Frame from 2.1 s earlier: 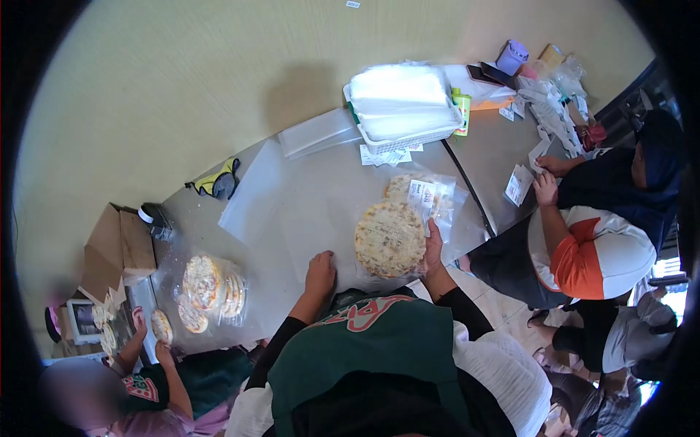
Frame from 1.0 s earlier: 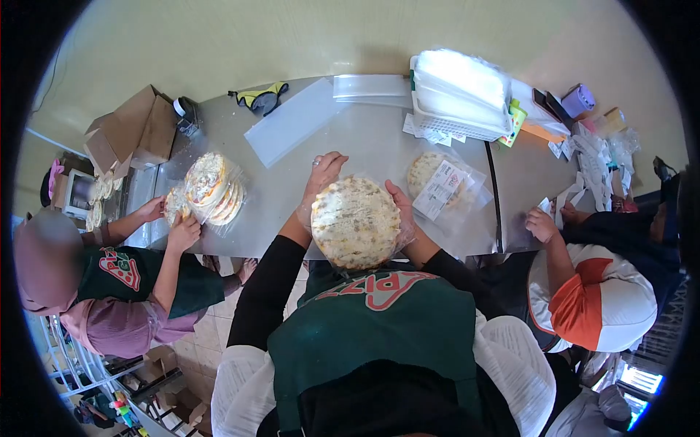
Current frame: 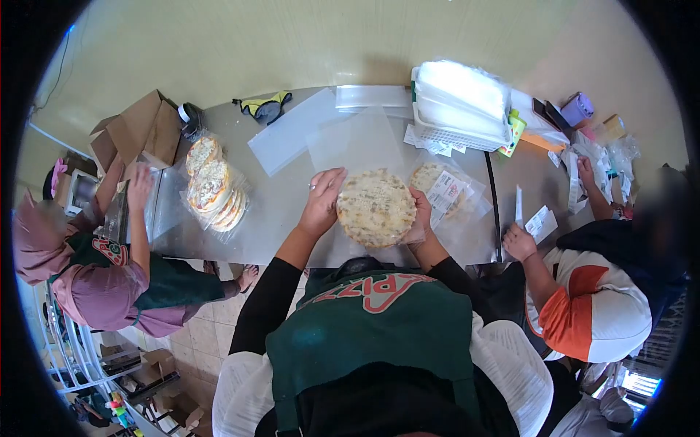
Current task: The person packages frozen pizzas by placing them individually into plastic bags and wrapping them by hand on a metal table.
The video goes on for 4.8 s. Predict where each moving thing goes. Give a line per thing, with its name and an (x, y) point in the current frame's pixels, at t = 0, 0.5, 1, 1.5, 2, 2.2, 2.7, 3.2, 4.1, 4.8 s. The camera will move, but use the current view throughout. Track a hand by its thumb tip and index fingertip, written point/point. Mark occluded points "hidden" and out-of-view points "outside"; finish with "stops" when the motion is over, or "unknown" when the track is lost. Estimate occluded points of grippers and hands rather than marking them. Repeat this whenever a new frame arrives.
wrapped pale cheese pizza: (375, 208) (374, 195) (358, 174) (358, 179) (402, 178) (408, 176) (408, 176) (408, 176) (408, 176) hidden
clear plastic bag: (357, 155) (366, 171) (357, 175) (355, 179) (404, 179) (410, 180) (410, 180) (410, 180) (410, 180) hidden
clear plastic bag: hidden hidden hidden hidden hidden hidden hidden (362, 100) (333, 58) (179, 205)
left hand: (339, 193)/(346, 171) (355, 217)/(361, 192) (348, 224)/(358, 199) (336, 238)/(331, 229) (328, 225)/(325, 220) (327, 225)/(324, 221) (311, 245)/(317, 250) (314, 273)/(311, 276) (300, 237)/(290, 230) (154, 213)/(157, 218)
right hand: (412, 187)/(384, 184) (398, 192)/(381, 179) (362, 187)/(354, 185) (393, 202)/(399, 196) (442, 160)/(441, 155) (473, 159)/(475, 153) (409, 83)/(408, 78) (371, 103)/(373, 105) (359, 56)/(357, 51) (228, 141)/(231, 129)

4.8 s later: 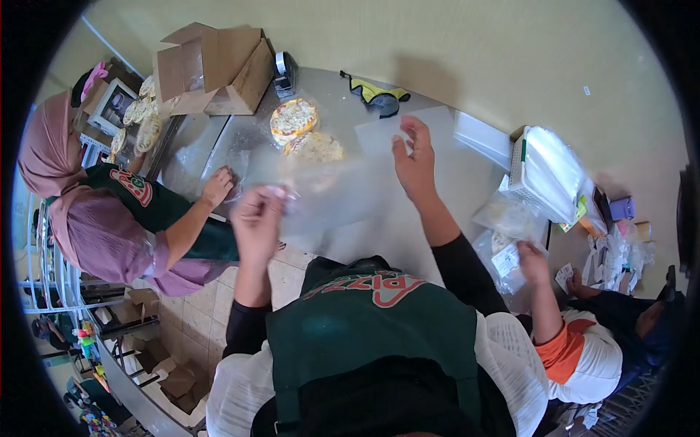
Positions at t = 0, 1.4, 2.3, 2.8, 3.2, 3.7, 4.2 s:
wrapped pizza with red toppings: (313, 156) (321, 155) (467, 261) (489, 252) (505, 250) (482, 251) (456, 252)
clear plastic bag: (326, 197) (237, 138) (421, 195) (449, 202) (454, 209) (467, 211) (474, 208)
left hand: (279, 192)/(281, 199) (256, 150)/(250, 147) (418, 230)/(418, 225) (444, 230)/(441, 225) (443, 236)/(452, 232) (449, 224)/(457, 212) (461, 218)/(469, 197)
right hand: (396, 141)/(404, 129) (325, 163)/(331, 149) (505, 279)/(488, 255) (530, 266)/(508, 244) (541, 257)/(521, 240) (523, 240)/(497, 230) (492, 232)/(469, 229)

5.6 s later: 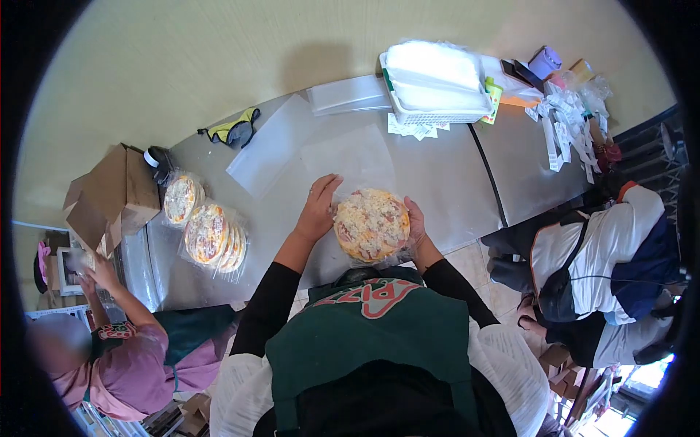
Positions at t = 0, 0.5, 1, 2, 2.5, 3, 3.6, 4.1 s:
clear plastic bag: (348, 169) (346, 174) (342, 180) (338, 167) (305, 145) (306, 124) (306, 124) hidden
left hand: (340, 203)/(341, 180) (336, 210)/(347, 186) (337, 216)/(346, 195) (331, 212)/(328, 189) (319, 176)/(311, 169) (363, 246)/(356, 218) (362, 236)/(351, 205) (339, 203)/(335, 194)
right hand: (403, 196)/(376, 201) (400, 205)/(381, 207) (396, 206)/(378, 208) (377, 201)/(361, 209) (369, 230)/(378, 202) (391, 211)/(392, 200) (381, 219)/(381, 205) (428, 202)/(440, 186)

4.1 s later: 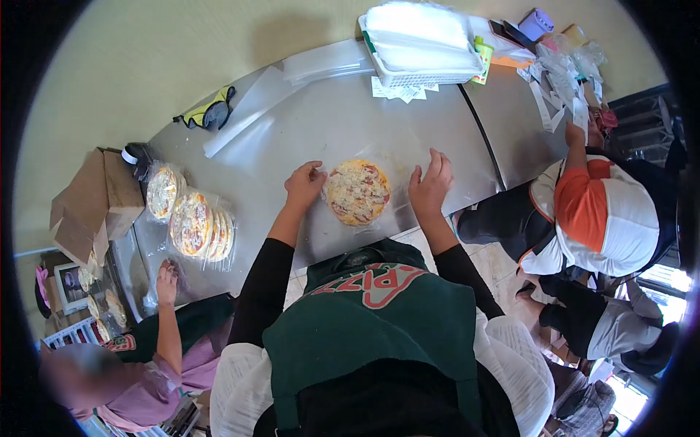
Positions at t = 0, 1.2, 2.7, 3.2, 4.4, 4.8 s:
left hand: (325, 175)/(320, 166) (329, 179)/(331, 175) (324, 175)/(325, 171) (356, 205)/(353, 185) (371, 211)/(347, 184) (372, 209)/(347, 181)
right hand: (421, 168)/(433, 150) (368, 228)/(376, 230) (376, 218)/(378, 218) (387, 209)/(392, 209) (347, 153)/(350, 154) (345, 151)/(354, 152)

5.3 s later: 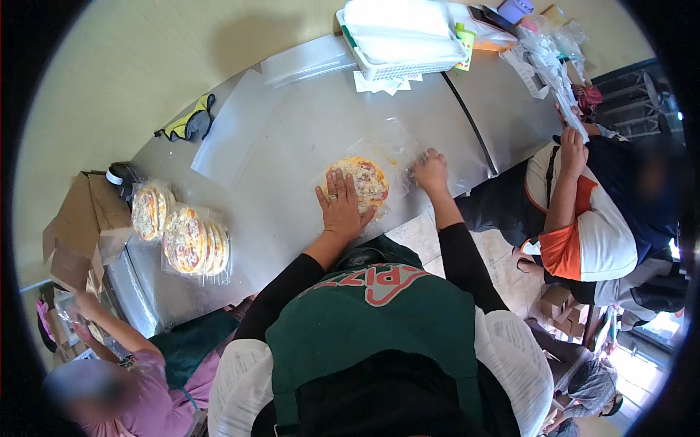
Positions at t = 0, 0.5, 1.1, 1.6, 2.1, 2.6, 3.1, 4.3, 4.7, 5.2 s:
wrapped pizza with red toppings: (357, 188) (356, 188) (356, 188) (355, 189) (354, 189) (361, 185) (393, 145) (416, 155) (412, 140) (395, 178)
clear plastic bag: hidden hidden hidden hidden hidden hidden hidden (333, 11) (251, 74) (224, 141)
right hand: (420, 162)/(430, 151) (416, 157)/(418, 156) (361, 213)/(359, 202) (379, 185)/(376, 173) (375, 164)/(382, 170) (392, 157)/(381, 162) (407, 132)/(386, 133) (528, 117)/(520, 116) (431, 119)/(409, 117) (413, 152)/(382, 146)

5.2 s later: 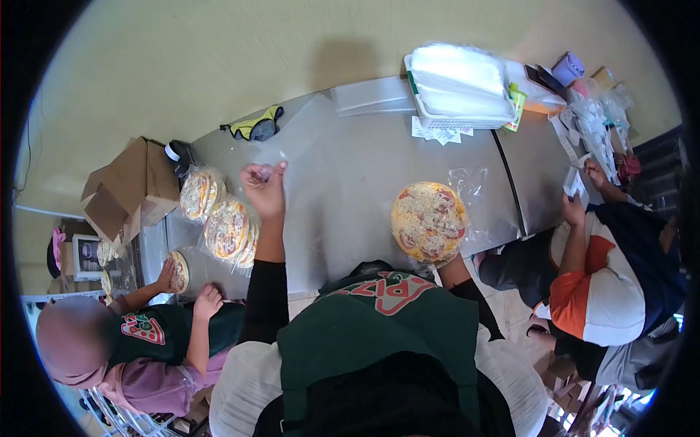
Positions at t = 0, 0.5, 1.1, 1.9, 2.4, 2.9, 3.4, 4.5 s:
wrapped pizza with red toppings: (429, 222) (423, 227) (417, 225) (414, 224) (415, 215) (411, 214) hidden hidden
clear plastic bag: (293, 158) (350, 188) (370, 193) (370, 193) (370, 193) (370, 193) (343, 191) (330, 191)
left hand: (282, 164)/(264, 161) (368, 212)/(365, 211) (394, 179)/(387, 163) (421, 188)/(420, 182) (388, 229)/(391, 225) (441, 227)/(422, 189) (359, 216)/(348, 201) (343, 211)/(340, 201)
right hand: (450, 202)/(424, 192) (441, 209)/(419, 201) (446, 205)/(424, 200) (421, 198)/(401, 196) unknown

